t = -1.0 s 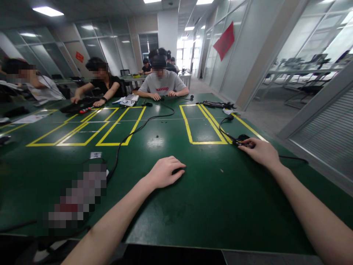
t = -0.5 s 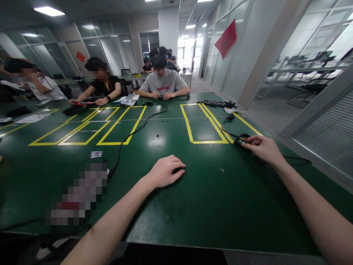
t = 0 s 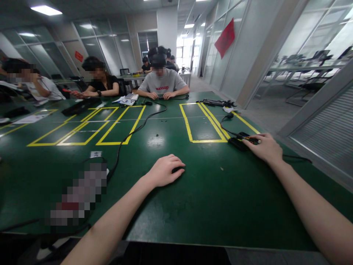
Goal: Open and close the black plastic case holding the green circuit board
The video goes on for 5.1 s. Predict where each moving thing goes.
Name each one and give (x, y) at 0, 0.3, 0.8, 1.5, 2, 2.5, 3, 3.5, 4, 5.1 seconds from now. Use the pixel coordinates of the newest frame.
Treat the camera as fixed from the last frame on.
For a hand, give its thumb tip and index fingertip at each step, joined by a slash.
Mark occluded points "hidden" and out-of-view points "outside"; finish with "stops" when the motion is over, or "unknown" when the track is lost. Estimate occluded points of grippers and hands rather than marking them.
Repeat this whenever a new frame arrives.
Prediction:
green circuit board with black power cord: (251, 141) (238, 143) (184, 171) (181, 169) (182, 164) (179, 164) (179, 164) (181, 164) (181, 172) (182, 168)
black plastic case lid: (243, 135) (233, 136) (181, 162) (183, 156) stops
black plastic case base: (238, 144) (228, 146) (183, 180) (187, 179) (187, 179) (187, 179) (187, 179) (187, 179) (187, 179) (185, 172)
left hand: (183, 170)/(185, 169) (183, 170)/(185, 169) (185, 177)/(183, 165) (182, 177)/(183, 161) (176, 165)/(176, 162) (170, 165)/(171, 165) (169, 165)/(168, 166) (171, 164)/(169, 167) (171, 172)/(171, 171) (173, 167)/(176, 168)
right hand: (241, 140)/(246, 141) (227, 144)/(232, 143) (182, 177)/(180, 169) (190, 169)/(190, 171) (187, 169)/(184, 162) (186, 170)/(182, 159) (186, 168)/(183, 157) (191, 163)/(192, 162) (189, 171)/(193, 173) (190, 175)/(195, 170)

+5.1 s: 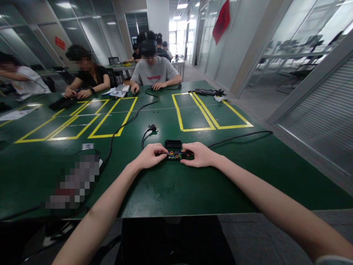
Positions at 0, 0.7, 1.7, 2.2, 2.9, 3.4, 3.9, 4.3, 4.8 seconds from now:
left hand: (165, 155)/(168, 156) (164, 152)/(166, 155) (166, 147)/(168, 142) (168, 147)/(168, 144) (169, 149)/(169, 149) (172, 148)/(174, 151) (174, 158)/(178, 148) (174, 155)/(174, 148) (172, 145)/(173, 153)
right hand: (181, 161)/(185, 157) (179, 157)/(183, 155) (180, 146)/(177, 138) (180, 146)/(176, 141) (178, 151)/(175, 149) (177, 154)/(173, 149) (176, 157)/(175, 146) (177, 153)/(174, 148) (182, 152)/(176, 152)

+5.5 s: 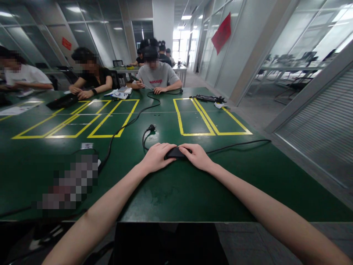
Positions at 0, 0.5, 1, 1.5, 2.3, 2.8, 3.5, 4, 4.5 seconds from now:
green circuit board with black power cord: hidden hidden hidden hidden hidden hidden (232, 132) (238, 129) (225, 132)
black plastic case lid: (175, 151) (181, 150) (180, 151) (209, 122) (222, 128) (229, 130) (234, 126) (234, 126) (222, 130)
black plastic case base: (175, 156) (181, 154) (180, 156) (208, 126) (221, 131) (228, 133) (227, 133) (227, 133) (218, 135)
left hand: (176, 160)/(178, 147) (178, 155)/(180, 145) (176, 156)/(177, 150) (172, 153)/(178, 142) stops
right hand: (180, 148)/(178, 153) (178, 156)/(178, 148) (180, 158)/(177, 151) (207, 129)/(209, 125) unknown

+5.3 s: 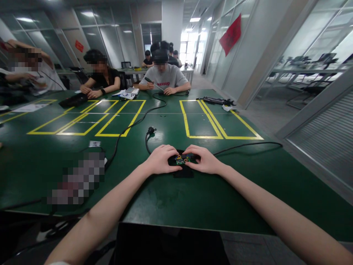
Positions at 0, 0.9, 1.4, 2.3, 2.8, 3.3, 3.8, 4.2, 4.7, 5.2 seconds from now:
green circuit board with black power cord: (183, 160) (183, 156) (180, 159) (179, 153) (179, 153) (178, 155) (179, 158) stops
black plastic case base: (184, 172) (184, 172) (184, 172) (183, 162) (180, 164) stops
left hand: (181, 170)/(180, 159) (175, 156)/(178, 154) (179, 163)/(181, 154) (176, 158)/(179, 149) (175, 157)/(178, 149) (166, 155)/(168, 155) (169, 159)/(169, 158) (173, 159)/(173, 157) (173, 157)/(174, 160) (171, 156)/(171, 160)
right hand: (185, 163)/(181, 158) (187, 158)/(186, 155) (184, 161)/(183, 158) (185, 153)/(183, 153) (185, 153)/(181, 152) (184, 154)/(179, 153) (185, 157)/(180, 155) (187, 154)/(186, 156) (187, 165)/(190, 161) (187, 162)/(189, 160)

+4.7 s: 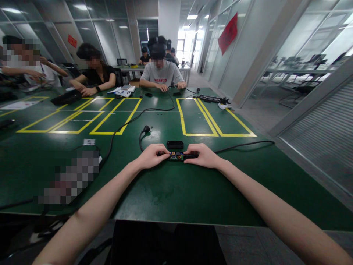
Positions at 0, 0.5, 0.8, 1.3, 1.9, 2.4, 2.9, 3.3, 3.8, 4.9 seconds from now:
black plastic case lid: (175, 145) (175, 145) (175, 145) (175, 145) (175, 146) (176, 147) (176, 152) (174, 153) (175, 153) (178, 155)
left hand: (169, 155)/(170, 158) (167, 154)/(167, 157) (168, 153)/(168, 155) (168, 153)/(166, 157) (167, 147)/(168, 147) (168, 148)/(166, 147) (171, 151)/(169, 149) (171, 151)/(171, 151) (172, 152)/(174, 150) (179, 162)/(177, 153)
right hand: (183, 163)/(186, 159) (183, 160)/(185, 157) (186, 158)/(182, 156) (186, 156)/(188, 160) (182, 147)/(183, 147) (183, 148)/(182, 144) (183, 154)/(183, 154) (183, 156)/(180, 154) (181, 157)/(182, 156) (179, 160)/(179, 156)

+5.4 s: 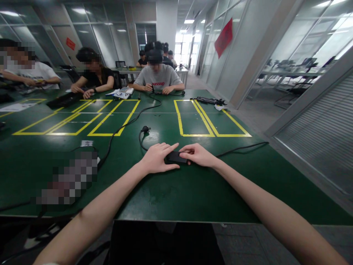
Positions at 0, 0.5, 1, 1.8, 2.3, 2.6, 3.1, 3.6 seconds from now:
black plastic case lid: (177, 157) (174, 153) (180, 153) (233, 127) stops
black plastic case base: (176, 162) (174, 158) (181, 157) (232, 130) (227, 134) stops
left hand: (178, 163)/(179, 147) (176, 161)/(177, 145) (175, 159)/(176, 149) (173, 156)/(177, 150) (173, 158)/(177, 152) (173, 158)/(177, 153) (173, 158)/(176, 154) (173, 159)/(177, 156)
right hand: (177, 155)/(178, 158) (178, 150)/(179, 154) (177, 160)/(177, 153) (229, 130)/(236, 130) (233, 132)/(235, 132) (236, 132)/(242, 130) (227, 133)/(231, 133) (224, 134)/(228, 136)

